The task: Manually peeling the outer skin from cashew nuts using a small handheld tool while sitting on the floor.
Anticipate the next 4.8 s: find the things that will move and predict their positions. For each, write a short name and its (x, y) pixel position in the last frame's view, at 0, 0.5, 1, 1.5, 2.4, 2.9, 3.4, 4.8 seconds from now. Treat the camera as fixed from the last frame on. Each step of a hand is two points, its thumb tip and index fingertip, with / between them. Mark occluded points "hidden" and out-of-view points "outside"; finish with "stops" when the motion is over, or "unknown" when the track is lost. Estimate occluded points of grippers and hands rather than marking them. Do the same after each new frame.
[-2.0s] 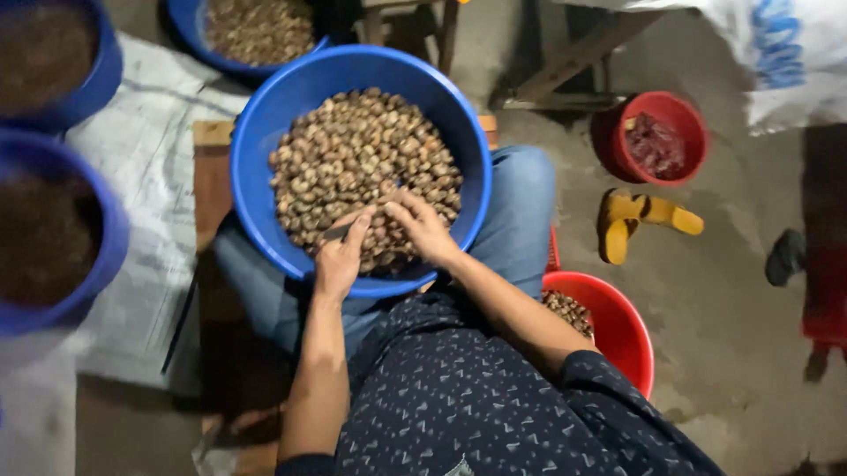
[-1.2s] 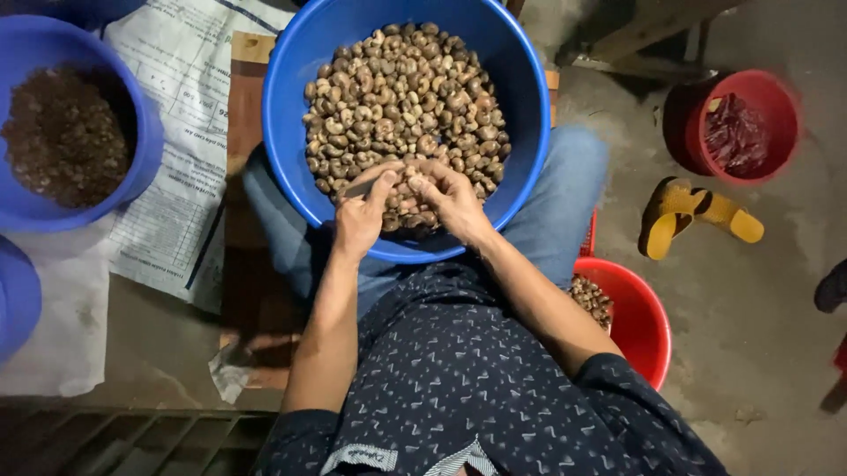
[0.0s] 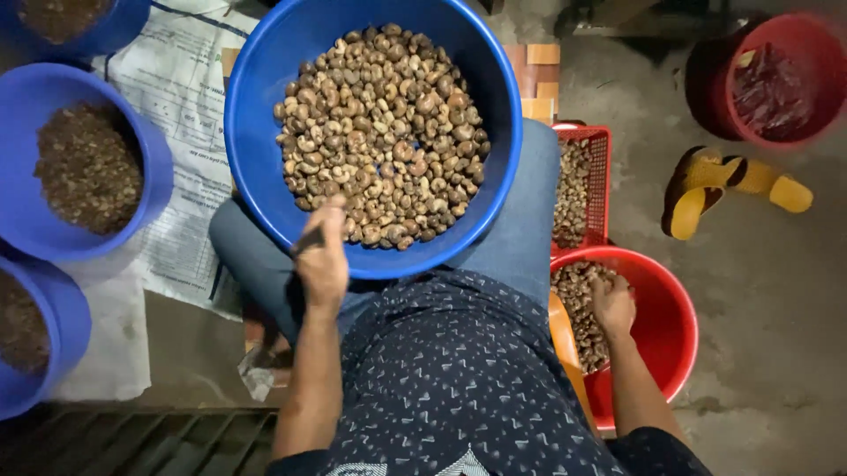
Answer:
small metal peeling knife: (312, 238) (370, 178) (368, 188) (360, 202) (348, 206) stops
left hand: (335, 210)/(343, 202) (391, 167)/(396, 160) (386, 171)/(388, 158) (378, 192)/(387, 190) (375, 182)/(387, 178) (378, 184)/(390, 177) (375, 189)/(389, 178) (382, 189)/(391, 178)
right hand: (595, 271)/(604, 272) (467, 125)/(459, 105) (428, 154)/(431, 148) (409, 195)/(408, 185) (402, 202)/(402, 179) (406, 188)/(402, 175) stops

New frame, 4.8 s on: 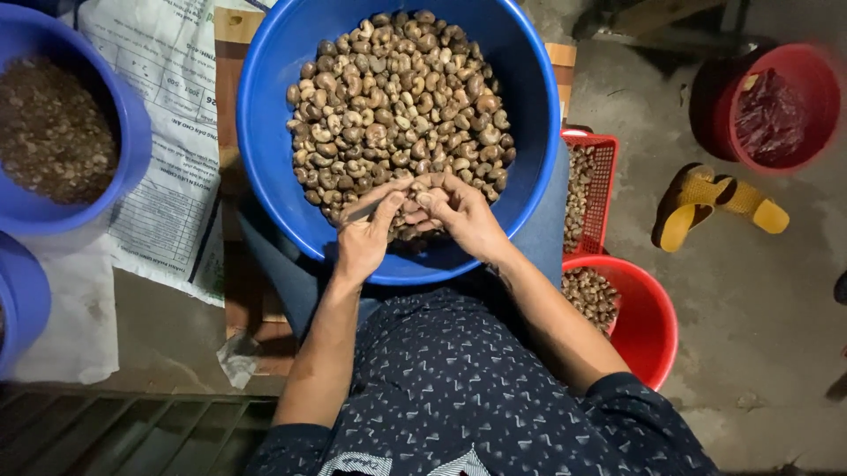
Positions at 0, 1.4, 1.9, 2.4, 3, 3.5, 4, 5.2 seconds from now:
small metal peeling knife: (364, 212) (361, 200) (353, 198) (349, 204) (362, 220) stops
left hand: (402, 197)/(411, 186) (390, 188)/(399, 181) (383, 187)/(391, 177) (378, 190)/(385, 177) (399, 204)/(409, 194) stops
right hand: (421, 196)/(415, 179) (594, 286)/(604, 287) (480, 152)/(471, 132) (422, 172)/(429, 166) (423, 205)/(417, 189) (422, 203)/(416, 191) (421, 208)/(418, 194) (417, 212)/(419, 193)

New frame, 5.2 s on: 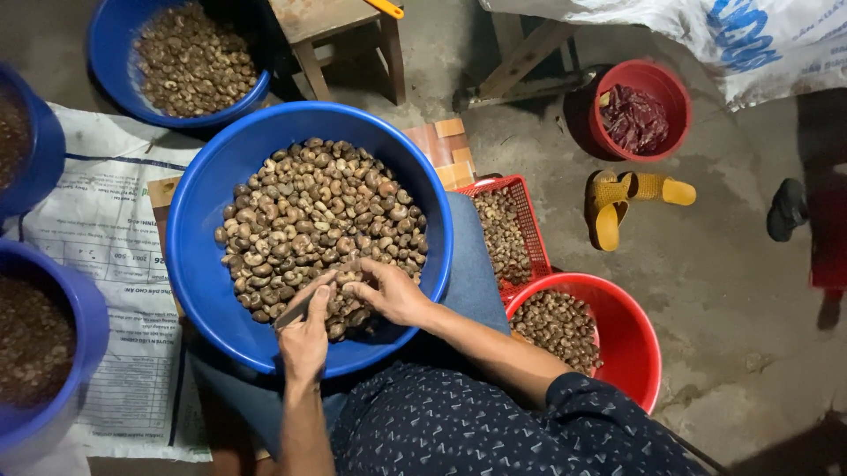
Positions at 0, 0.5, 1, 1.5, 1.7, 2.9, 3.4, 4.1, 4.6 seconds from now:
cashew nut: (343, 280) (342, 278) (341, 276) (343, 278) (344, 277) (348, 278) (509, 233) hidden hidden
right hand: (349, 287)/(347, 271) (350, 283)/(346, 272) (350, 280)/(344, 272) (354, 274)/(342, 262) (353, 273)/(342, 262) (352, 282)/(349, 267) (503, 240)/(511, 228) (544, 261)/(551, 251) outside/(387, 468)

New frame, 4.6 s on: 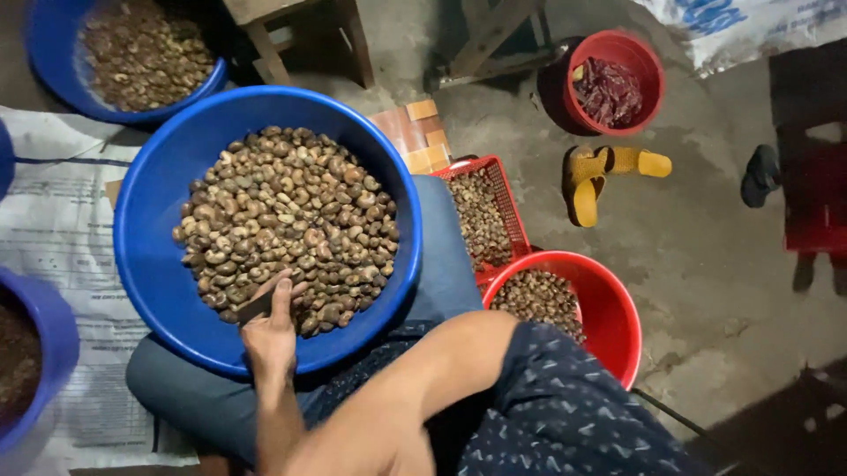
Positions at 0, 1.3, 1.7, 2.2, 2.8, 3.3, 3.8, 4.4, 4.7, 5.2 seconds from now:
small metal peeling knife: (258, 305) (236, 312) (242, 311) (246, 311) (261, 310) stops
left hand: (286, 277)/(291, 270) (253, 285)/(254, 270) (262, 286)/(262, 271) (266, 282)/(269, 269) (285, 284)/(292, 270) (292, 282)/(298, 271) (289, 282)/(293, 270) stops
right hand: outside/(341, 469) (325, 267)/(310, 258) (333, 271)/(325, 267) (323, 278)/(320, 259) (310, 278)/(299, 253) (309, 281)/(305, 261) (310, 282)/(302, 255) (312, 278)/(299, 247) stops

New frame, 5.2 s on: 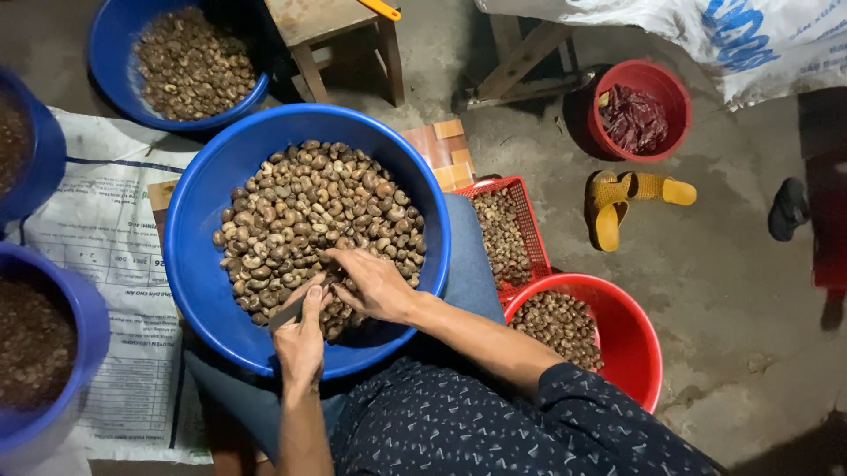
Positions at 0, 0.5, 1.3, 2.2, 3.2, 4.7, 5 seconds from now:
right hand: (337, 285)/(327, 251) (337, 284)/(325, 250) (333, 280)/(332, 269) (338, 281)/(337, 271) (340, 281)/(340, 270) (526, 267)/(536, 267) (498, 240)/(505, 235)

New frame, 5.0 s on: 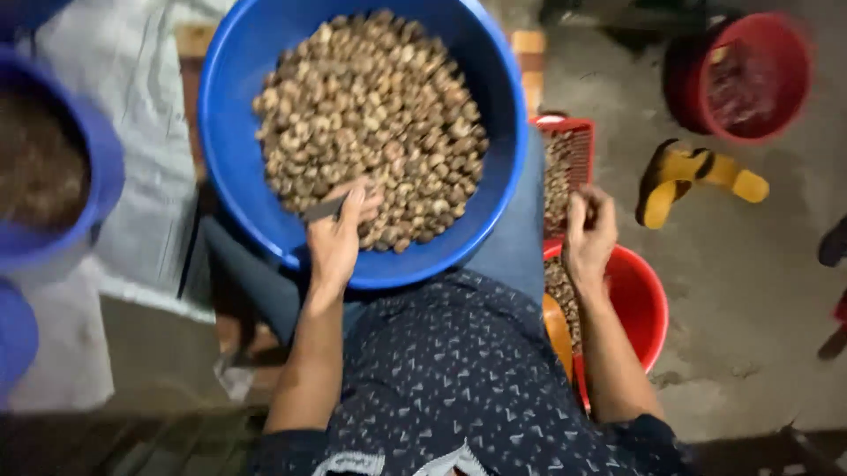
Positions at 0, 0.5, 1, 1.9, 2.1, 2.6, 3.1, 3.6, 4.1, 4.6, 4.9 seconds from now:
cashew nut: hidden hidden hidden (365, 191) (366, 187) (369, 189) (369, 189) (368, 177) (367, 178) (473, 169) hidden
left hand: (358, 194)/(364, 187) (348, 182)/(355, 174) (342, 190)/(349, 177) (338, 198)/(346, 182) (340, 200)/(346, 183) (348, 200)/(354, 183) (350, 198)/(357, 183) (350, 186)/(355, 176) (350, 187)/(358, 173) (349, 185)/(359, 172) (356, 185)/(366, 175)
right hand: (563, 205)/(570, 202) (399, 169)/(389, 163) (390, 178)/(390, 172) (373, 197)/(373, 181) (373, 195)/(374, 182) (374, 196)/(372, 179) (377, 198)/(371, 174) (372, 188)/(367, 168) (370, 187)/(366, 165) (472, 177)/(473, 160) (565, 237)/(572, 234)

